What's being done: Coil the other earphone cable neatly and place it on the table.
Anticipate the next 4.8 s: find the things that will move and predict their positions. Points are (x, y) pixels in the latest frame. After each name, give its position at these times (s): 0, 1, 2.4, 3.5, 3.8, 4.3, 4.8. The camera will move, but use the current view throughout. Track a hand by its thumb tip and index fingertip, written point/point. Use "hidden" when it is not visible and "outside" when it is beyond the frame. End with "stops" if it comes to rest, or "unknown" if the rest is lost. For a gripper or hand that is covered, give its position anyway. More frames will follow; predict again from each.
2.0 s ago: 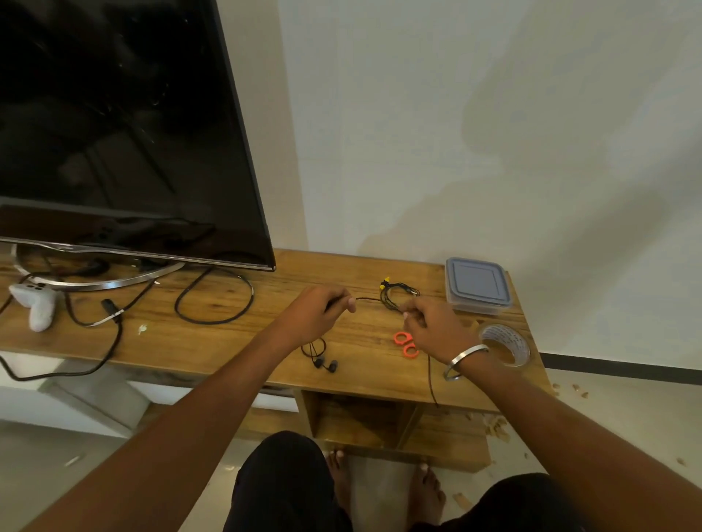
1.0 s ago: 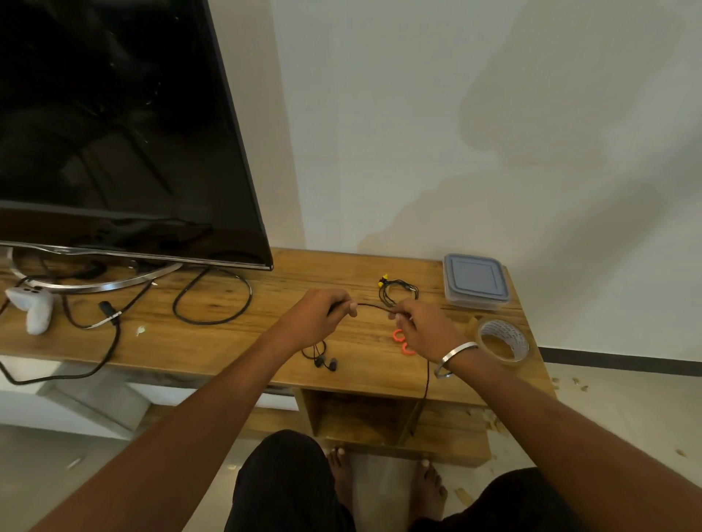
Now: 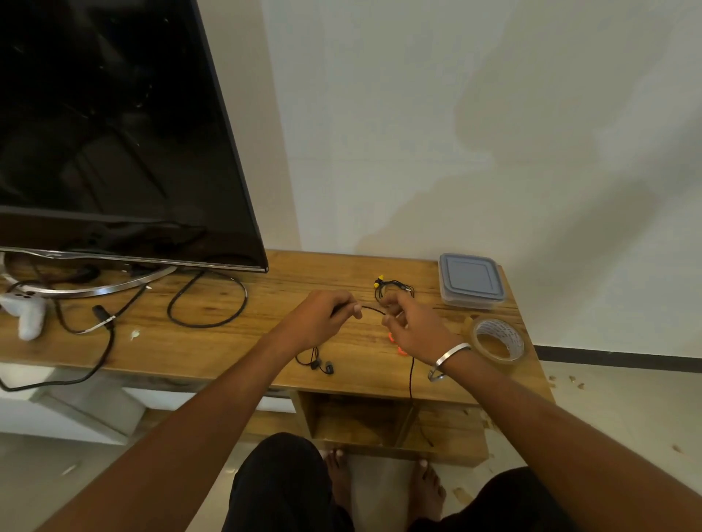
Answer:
black earphones with cable: (371, 308) (368, 306) (366, 300) (358, 300) (360, 297) (376, 302) (383, 298)
left hand: (359, 303)/(361, 315) (367, 303)/(362, 317) (365, 295)/(363, 308) (284, 330)/(286, 332) (257, 331)/(256, 331) (389, 303)/(400, 288) (380, 299)/(384, 310)
right hand: (385, 315)/(379, 303) (367, 312)/(360, 312) (370, 305)/(360, 294) (419, 276)/(412, 277) (439, 277)/(431, 278) (388, 292)/(379, 294) (408, 293)/(400, 292)

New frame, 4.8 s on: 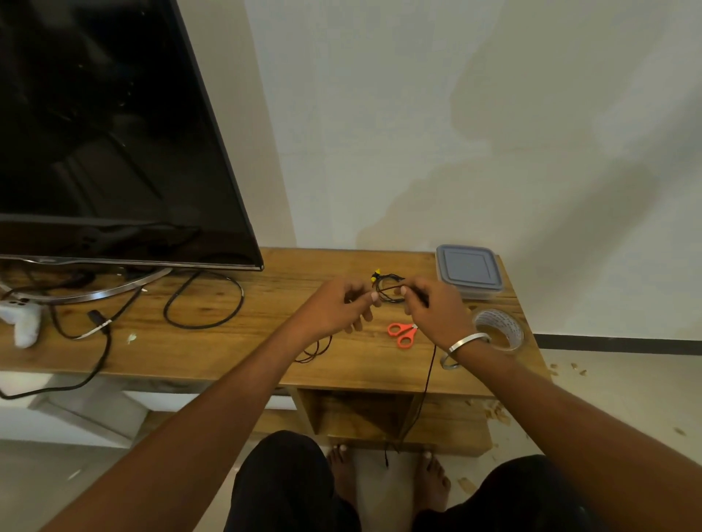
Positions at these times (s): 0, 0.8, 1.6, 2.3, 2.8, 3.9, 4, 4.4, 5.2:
black earphones with cable: (380, 292) (375, 303) (373, 300) (371, 299) (370, 301) (371, 305) (371, 305) (367, 292) (360, 295)
left hand: (376, 293)/(380, 305) (373, 297)/(372, 302) (366, 294)/(370, 307) (358, 297)/(359, 312) (364, 296)/(366, 313) (363, 307)/(366, 324) (363, 309)/(365, 330) (356, 252)/(366, 264) (362, 282)/(362, 298)
right hand: (404, 286)/(396, 286) (395, 295)/(382, 292) (397, 295)/(385, 298) (401, 302)/(389, 296) (384, 301)/(371, 296) (384, 301)/(374, 301) (389, 297)/(377, 298) (381, 306)/(374, 321) (371, 302)/(367, 305)

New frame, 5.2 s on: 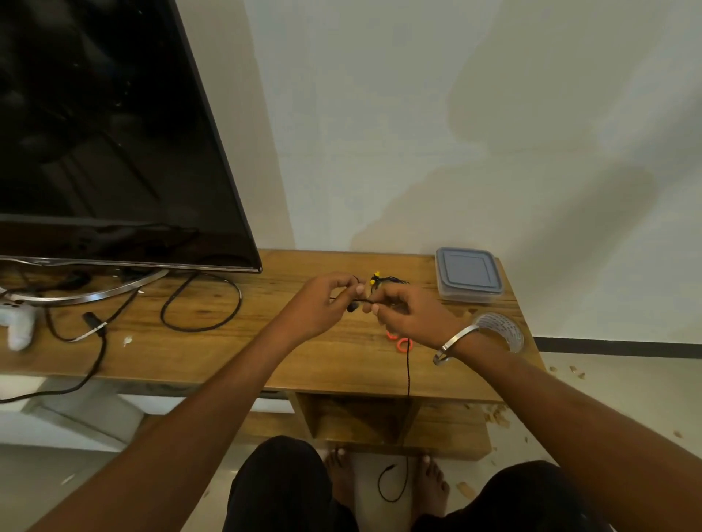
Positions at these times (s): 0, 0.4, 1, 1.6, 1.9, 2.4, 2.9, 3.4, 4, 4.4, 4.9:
black earphones with cable: (360, 298) (365, 304) (362, 287) (298, 250) (306, 262) (309, 280) (314, 279) (339, 282) (322, 290) (331, 305) (339, 309)
left hand: (362, 286)/(362, 302) (365, 297)/(371, 317) (352, 255)/(359, 273) (275, 187)/(296, 191) (297, 214)/(313, 225) (296, 229)/(312, 240) (306, 243)/(321, 254) (328, 253)/(343, 260) (326, 260)/(342, 267) (335, 298)/(344, 308) (345, 296)/(347, 315)
right hand: (370, 305)/(366, 309) (375, 290)/(370, 294) (386, 275)/(384, 275) (407, 358)/(410, 368) (388, 272)/(384, 285) (409, 234)/(404, 233) (403, 286)/(397, 282) (339, 314)/(332, 296) (336, 319)/(328, 328) (351, 302)/(344, 310) (359, 281)/(356, 286)

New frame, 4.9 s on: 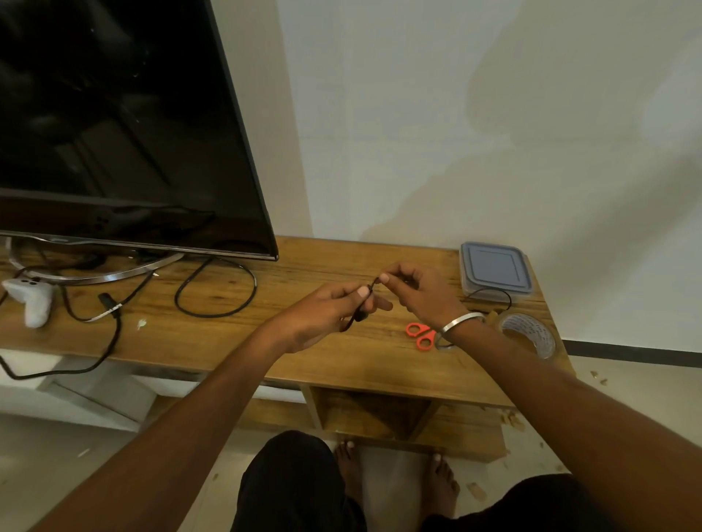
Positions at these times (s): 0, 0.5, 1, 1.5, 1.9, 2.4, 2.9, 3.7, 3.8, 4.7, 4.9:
black earphones with cable: (361, 304) (362, 276) (353, 294) (363, 321) (365, 297) (355, 284) (348, 310) (363, 323) (366, 316) (341, 284) (339, 284)
left hand: (368, 290)/(370, 310) (356, 245)/(367, 260) (360, 285)/(370, 299) (369, 306)/(370, 331) (363, 269)/(371, 289) (358, 276)/(376, 282) (362, 309)/(358, 329) (357, 289)/(350, 311) (354, 281)/(348, 302) (318, 255)/(326, 276) (315, 256)/(323, 275)
right hand: (383, 275)/(379, 280) (370, 309)/(360, 321) (367, 312)/(359, 322) (379, 292)/(377, 299) (390, 295)/(382, 306) (363, 322)/(354, 332) (375, 302)/(369, 310) (386, 295)/(376, 294) (384, 299)/(371, 299) (357, 329)/(341, 321) (359, 333)/(341, 320)

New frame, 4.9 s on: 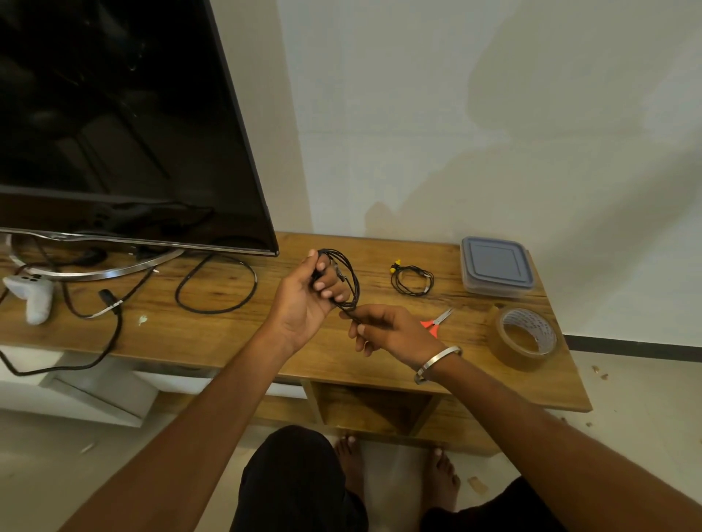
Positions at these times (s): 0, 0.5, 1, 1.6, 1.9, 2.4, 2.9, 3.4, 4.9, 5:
black earphones with cable: (339, 280) (334, 282) (337, 287) (346, 287) (353, 285) (345, 283) (337, 284) (349, 295) (344, 299) (341, 295)
left hand: (315, 251)/(323, 271) (312, 254)/(318, 274) (315, 259)/(316, 279) (324, 261)/(323, 280) (333, 262)/(331, 282) (321, 256)/(319, 275) (315, 257)/(313, 276) (327, 273)/(335, 288) (326, 294)/(325, 279) (323, 291)/(323, 276)
right hand: (359, 328)/(342, 315) (365, 315)/(359, 303) (368, 311)/(361, 307) (368, 299)/(368, 296) (360, 304)/(363, 302) (357, 312)/(357, 290) (364, 308)/(353, 305) (368, 303)/(362, 302) (361, 295)/(365, 288) (358, 292)/(360, 286)

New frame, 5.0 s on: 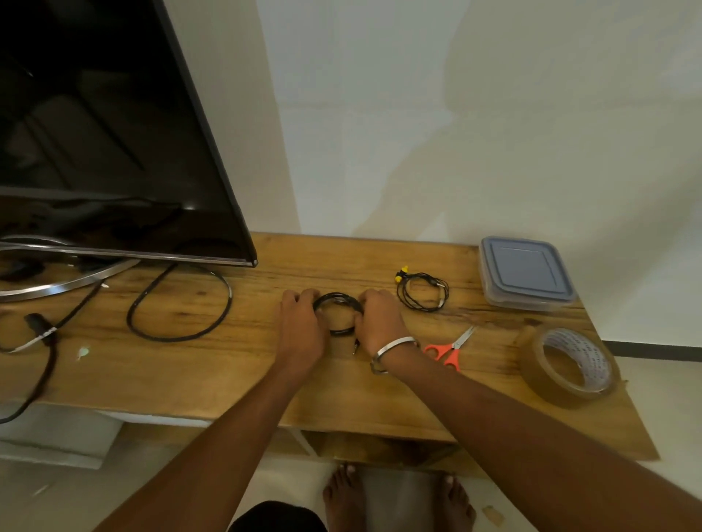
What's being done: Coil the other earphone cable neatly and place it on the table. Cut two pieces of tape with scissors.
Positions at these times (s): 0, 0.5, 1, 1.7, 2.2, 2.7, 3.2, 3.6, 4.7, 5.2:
roll of brown tape: (567, 365) (567, 365) (567, 365) (567, 365) (567, 365) (562, 366) (527, 347) (519, 364) (507, 385) (508, 394)
left hand: (315, 307)/(314, 288) (316, 295)/(315, 280) (460, 280)/(463, 272) (501, 279)/(481, 277) (488, 299)/(477, 296) (499, 350)/(501, 331) (496, 345)/(512, 305) (491, 336)/(489, 297) (470, 342)/(464, 332) (474, 340)/(471, 338)
right hand: (358, 308)/(361, 300) (369, 288)/(369, 282) (527, 257)/(525, 247) (557, 286)/(566, 274) (561, 294)/(570, 281) (518, 344)/(537, 324) (505, 360)/(522, 316) (498, 356)/(502, 307) (494, 389)/(489, 322) (495, 343)/(484, 336)

